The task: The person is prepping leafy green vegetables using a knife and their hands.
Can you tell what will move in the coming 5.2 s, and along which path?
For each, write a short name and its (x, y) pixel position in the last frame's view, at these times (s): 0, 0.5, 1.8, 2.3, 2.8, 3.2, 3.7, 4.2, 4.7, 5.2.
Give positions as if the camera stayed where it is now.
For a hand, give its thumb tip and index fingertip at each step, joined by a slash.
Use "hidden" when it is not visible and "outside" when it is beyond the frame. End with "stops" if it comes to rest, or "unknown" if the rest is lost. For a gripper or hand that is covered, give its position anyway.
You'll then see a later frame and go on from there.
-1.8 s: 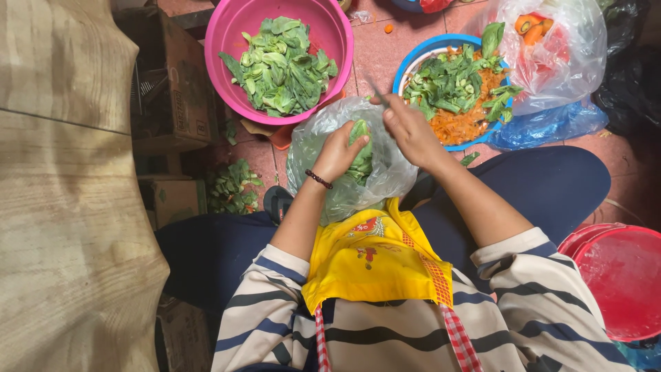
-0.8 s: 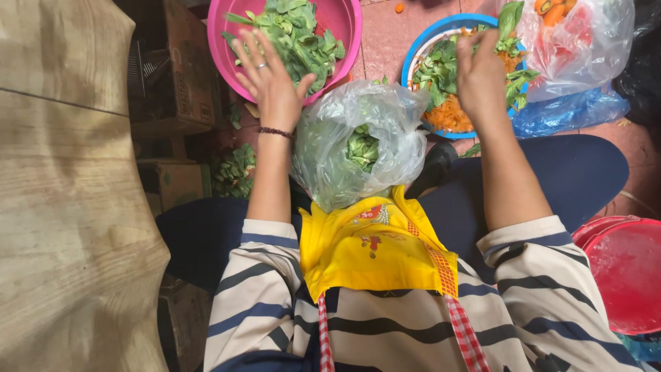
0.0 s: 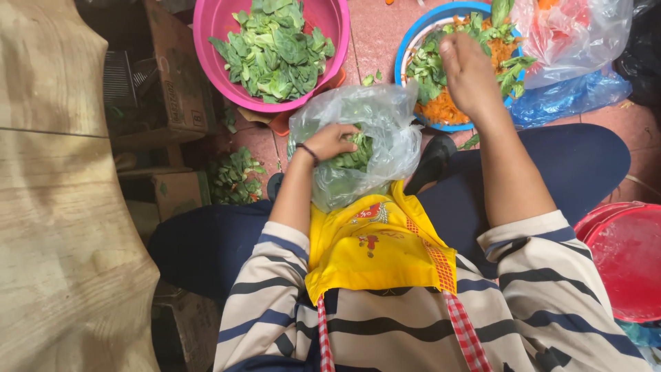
red-handled knife: hidden hidden hidden (447, 17) (416, 74) (374, 95) (382, 73) hidden hidden hidden
bok choy sprig: (355, 149) (350, 117) (287, 54) (282, 44) stops
bok choy sprig: hidden hidden (350, 140) (362, 137) (367, 131) (354, 113) (358, 94) (359, 96) (363, 85) (378, 113)
left hand: (353, 149)/(359, 137) (364, 120)/(352, 98) (229, 55)/(248, 45) (366, 155)/(370, 141) (364, 134)/(361, 121) (337, 99)/(333, 80) (365, 106)/(344, 85) (371, 110)/(357, 90) (374, 104)/(359, 81) (380, 119)/(388, 94)
right hand: (446, 44)/(446, 49) (373, 99)/(357, 85) (495, 14)/outside (462, 36)/(462, 40) (403, 88)/(408, 77) (367, 121)/(370, 105) (396, 76)/(379, 68) (378, 101)/(357, 72) (377, 96)/(368, 81) (380, 84)/(385, 88)

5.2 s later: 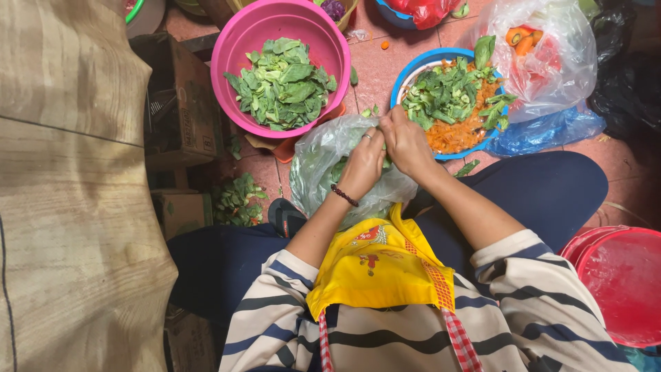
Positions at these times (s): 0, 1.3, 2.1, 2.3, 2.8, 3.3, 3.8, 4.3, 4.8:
red-handled knife: hidden (411, 95) (436, 94) (503, 66) (410, 90) (389, 98) (367, 121) (411, 88) (457, 53)
bok choy sprig: (380, 145) (290, 77) hidden hidden hidden hidden hidden hidden hidden
small bok choy head: (369, 180) (369, 180) (369, 180) (376, 183) (375, 183) (381, 138) (369, 130) (382, 136) (320, 99)
left hand: (382, 150)/(389, 128) (278, 105)/(274, 95) (362, 148)/(367, 155) (380, 180)/(365, 178) (367, 176)/(370, 175) (376, 139)/(378, 125) (375, 137)/(367, 135) (380, 138)/(382, 130) (293, 103)/(320, 92)
right hand: (382, 119)/(387, 123) (400, 114)/(398, 113) (417, 106)/(422, 100) (475, 83)/(507, 49) (421, 101)/(409, 111) (403, 111)/(392, 113) (382, 126)/(375, 119) (412, 97)/(418, 107) (461, 76)/(478, 55)

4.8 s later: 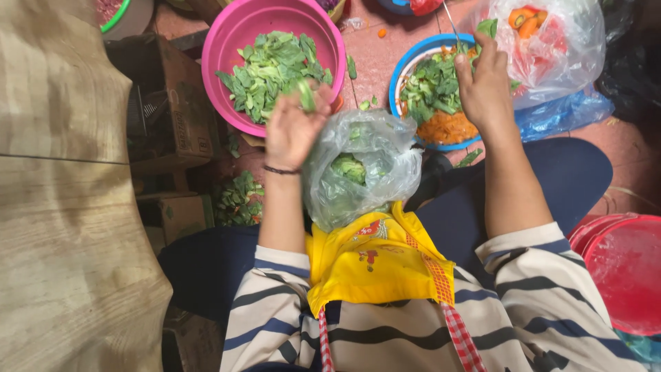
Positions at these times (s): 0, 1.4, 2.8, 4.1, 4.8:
red-handled knife: (456, 33) (427, 72) (362, 119) (344, 126) (412, 66)
clear plastic bag of greens: (362, 167) (363, 148) (355, 158) stops
bok choy head: hidden hidden (352, 146) (357, 128) (377, 134)
left hand: (283, 94)/(311, 81) (312, 150)/(310, 140) (335, 144)/(332, 134) (360, 137)/(353, 129) (391, 144)/(384, 129)
right hand: (461, 59)/(479, 35) (413, 77)/(412, 83) (363, 138)/(365, 134) (364, 130)/(353, 114) (413, 69)/(436, 60)

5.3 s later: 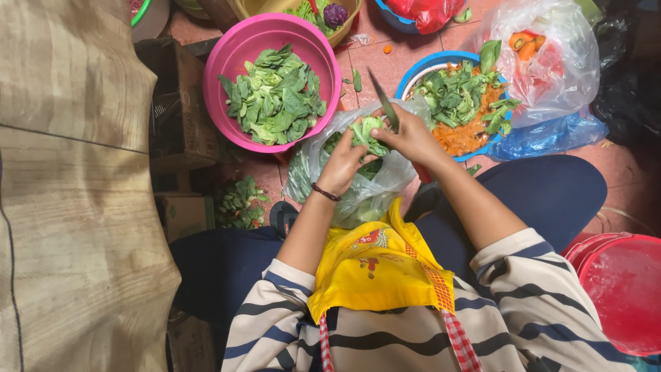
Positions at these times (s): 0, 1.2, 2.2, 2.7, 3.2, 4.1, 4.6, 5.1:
red-handled knife: (389, 111) (391, 123) (464, 87) (509, 65) (485, 89) (426, 112) (376, 121) (371, 138)
bok choy head: (369, 135) (363, 152) (365, 150) (322, 142) (282, 125) hidden hidden hidden
large leafy bok choy: hidden hidden hidden hidden (360, 161) (344, 168) (344, 128) (328, 117)
left hand: (365, 148)/(358, 119) (357, 136)/(372, 124) (351, 130)/(361, 132) (303, 125)/(324, 117) (358, 153)/(364, 154) (331, 182)/(328, 162) (334, 122)/(309, 103) (308, 114)/(311, 97)
right hand: (373, 135)/(376, 116) (377, 134)/(378, 133) (354, 164)/(363, 127) (477, 78)/(488, 57) (461, 93)/(464, 75) (410, 128)/(410, 114) (362, 153)/(361, 132) (369, 152)/(371, 137)

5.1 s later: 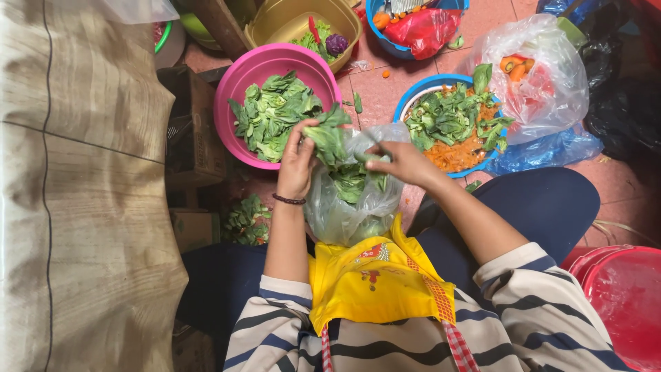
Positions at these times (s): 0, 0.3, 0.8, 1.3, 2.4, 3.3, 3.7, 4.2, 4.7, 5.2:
red-handled knife: (372, 157) (375, 137) (385, 129) (403, 126) (410, 127) (392, 138) (409, 134) (395, 146) (379, 162) (372, 155)
large leafy bok choy: (330, 137) (343, 158) (362, 159) (370, 156) (365, 169) (379, 187) (381, 186) (358, 173) (347, 175) (360, 159)
left hand: (312, 135)/(314, 120) (315, 135)/(336, 125) (384, 173)/(357, 131) (361, 149)/(371, 134) (341, 151)/(362, 153) (350, 158)/(380, 156) (364, 189)/(377, 164) (331, 156)/(352, 167) (337, 152)/(366, 159) (369, 162)/(362, 153)
right hand: (370, 170)/(372, 156) (372, 149)/(374, 132) (369, 159)/(370, 144) (383, 141)/(381, 135) (384, 145)/(382, 129) (376, 164)/(378, 156) (390, 143)/(387, 142) (379, 175)/(373, 155) (361, 178)/(361, 179) (379, 146)/(359, 134)

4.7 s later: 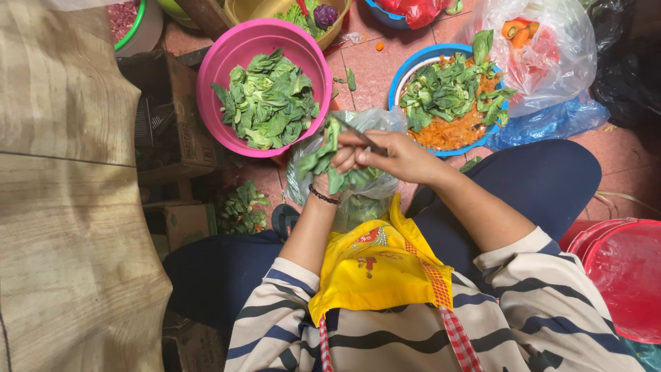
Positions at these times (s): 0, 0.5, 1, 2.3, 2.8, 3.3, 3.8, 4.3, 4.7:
red-handled knife: (370, 144) (364, 137) (358, 130) (385, 118) (355, 128) (438, 65) (432, 74) (403, 87) (392, 104)
large leafy bok choy: (336, 160) (349, 141) (341, 153) (363, 149) (351, 145) (280, 96) (273, 105) stops
small bok choy sprig: hidden hidden hidden hidden hidden (375, 167) (376, 173) (373, 164) (366, 143)
left hand: (329, 132)/(359, 140) (362, 142)/(355, 133) (336, 129)/(343, 148) (377, 154)/(369, 139) (361, 145)/(360, 146) (311, 119)/(244, 77) (371, 173)/(370, 168) (365, 170)/(368, 167) (364, 130)/(358, 132)
right hand: (351, 162)/(352, 163) (370, 126)/(349, 114) (372, 129)/(350, 115) (390, 97)/(378, 106) (367, 129)/(361, 133) (450, 60)/(452, 49) (444, 70)/(430, 79) (399, 98)/(397, 106) (378, 131)/(378, 125)

